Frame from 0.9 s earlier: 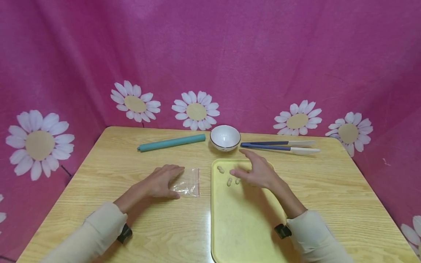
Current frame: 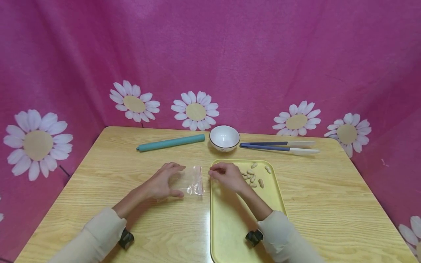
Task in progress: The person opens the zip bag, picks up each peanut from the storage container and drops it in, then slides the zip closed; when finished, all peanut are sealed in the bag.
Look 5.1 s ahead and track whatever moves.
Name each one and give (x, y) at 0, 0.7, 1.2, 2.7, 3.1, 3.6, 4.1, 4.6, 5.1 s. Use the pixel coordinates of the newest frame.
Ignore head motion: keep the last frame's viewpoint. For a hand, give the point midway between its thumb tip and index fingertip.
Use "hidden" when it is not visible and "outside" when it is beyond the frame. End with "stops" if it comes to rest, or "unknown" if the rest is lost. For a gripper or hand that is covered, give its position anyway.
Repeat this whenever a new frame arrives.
left hand: (189, 178) (190, 179) (193, 176) (201, 175) (201, 174) (199, 176) (203, 182) (206, 174) (206, 176)
right hand: (212, 170) (206, 174) (204, 176) (207, 175) (208, 175) (210, 177) (210, 177) (210, 177) (216, 173)

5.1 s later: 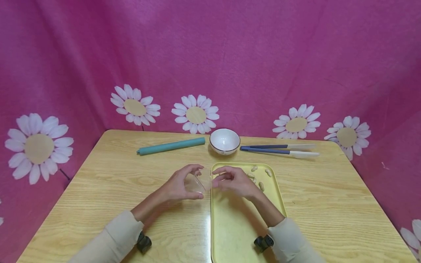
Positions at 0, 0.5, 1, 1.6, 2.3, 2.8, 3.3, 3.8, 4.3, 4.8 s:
peanut in shell: hidden (220, 173) (220, 173) (220, 169) (205, 177) hidden hidden hidden hidden hidden
peanut in shell: hidden (229, 185) (229, 185) (229, 185) (229, 185) (229, 185) (229, 185) (229, 186) (227, 182) (218, 174)
right hand: (216, 176) (229, 166) (224, 171) (225, 169) (210, 173) (215, 172) (232, 175) (231, 181) (230, 180) (222, 172)

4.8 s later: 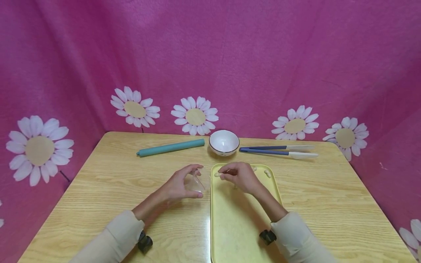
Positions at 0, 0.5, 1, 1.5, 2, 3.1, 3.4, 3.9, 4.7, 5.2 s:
peanut in shell: (217, 175) (202, 178) hidden hidden hidden hidden hidden hidden hidden hidden
peanut in shell: (237, 185) (237, 185) (237, 185) (237, 185) (237, 185) (225, 168) (214, 170) (201, 174) hidden hidden
right hand: (222, 173) (208, 174) (219, 172) (236, 173) (239, 181) (229, 168) (219, 169) (206, 173) (241, 166) (241, 172)

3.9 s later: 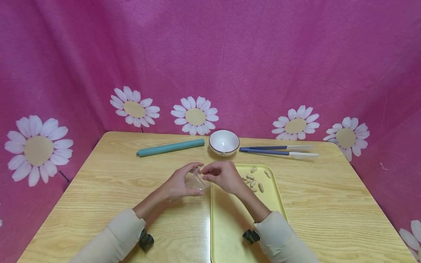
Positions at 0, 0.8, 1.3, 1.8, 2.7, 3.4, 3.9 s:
peanut in shell: hidden (243, 177) (242, 177) (239, 171) (211, 173) hidden hidden
right hand: (206, 173) (241, 166) (241, 172) (240, 169) (215, 170) (221, 168) (244, 166)

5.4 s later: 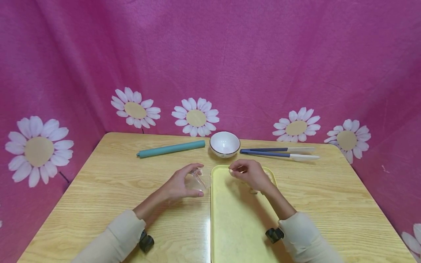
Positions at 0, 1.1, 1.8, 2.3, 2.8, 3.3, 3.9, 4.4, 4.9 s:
peanut in shell: hidden hidden (244, 180) (243, 179) (232, 175) (208, 174) hidden hidden hidden
right hand: (232, 170) (225, 171) (246, 175) (246, 176) (235, 173) (213, 172) (214, 172) (241, 172) (252, 179)

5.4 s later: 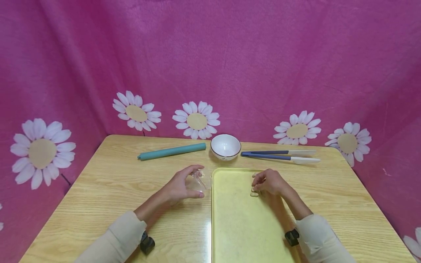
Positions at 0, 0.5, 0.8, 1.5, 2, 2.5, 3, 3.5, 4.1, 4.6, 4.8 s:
peanut in shell: (253, 189) (241, 178) (224, 174) hidden hidden hidden hidden hidden hidden hidden hidden
peanut in shell: (255, 174) (255, 174) (255, 174) (255, 174) (255, 174) (255, 174) (254, 175) (250, 172) (223, 173) (205, 177) hidden
right hand: (254, 185) (244, 175) (228, 172) (213, 174) (236, 169) (254, 168) (256, 174) (252, 170) (228, 171) (210, 175) (210, 175)

